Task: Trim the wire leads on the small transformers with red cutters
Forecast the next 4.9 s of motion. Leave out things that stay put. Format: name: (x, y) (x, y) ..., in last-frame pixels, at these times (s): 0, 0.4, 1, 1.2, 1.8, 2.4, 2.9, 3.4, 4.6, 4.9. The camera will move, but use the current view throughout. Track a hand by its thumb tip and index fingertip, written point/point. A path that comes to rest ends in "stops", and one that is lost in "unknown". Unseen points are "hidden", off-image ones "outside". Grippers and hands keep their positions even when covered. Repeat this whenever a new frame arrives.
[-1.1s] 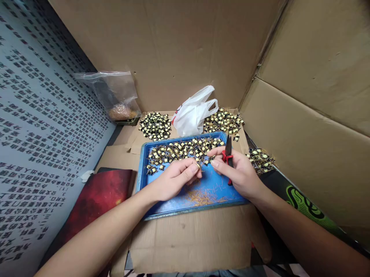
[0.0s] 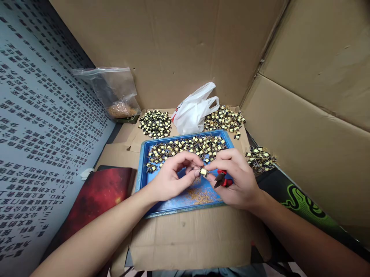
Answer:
red-handled wire cutters: (222, 180) (220, 180) (224, 170) (224, 168) (226, 169) (226, 173) (229, 172) (226, 165) (226, 164) (223, 169)
left hand: (201, 173)/(201, 168) (205, 174)/(206, 170) (207, 174)/(206, 179) (205, 173)/(203, 179) (199, 167)/(198, 174) (205, 182)/(214, 161) (205, 178)/(205, 163) (206, 178)/(202, 169) (204, 170)/(205, 163) (211, 185)/(204, 165)
right hand: (213, 175)/(207, 170) (212, 174)/(209, 172) (199, 178)/(206, 168) (198, 177)/(206, 168) (199, 179)/(205, 168) (199, 184)/(205, 170) (202, 178)/(208, 169) (205, 176)/(208, 174) (210, 166)/(212, 172) (209, 168)/(211, 173)

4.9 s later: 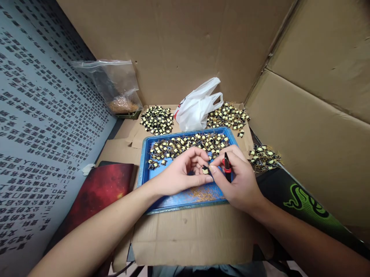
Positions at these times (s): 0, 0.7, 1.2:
left hand: (215, 183)/(208, 163) (210, 170)/(205, 177) (208, 166)/(201, 176)

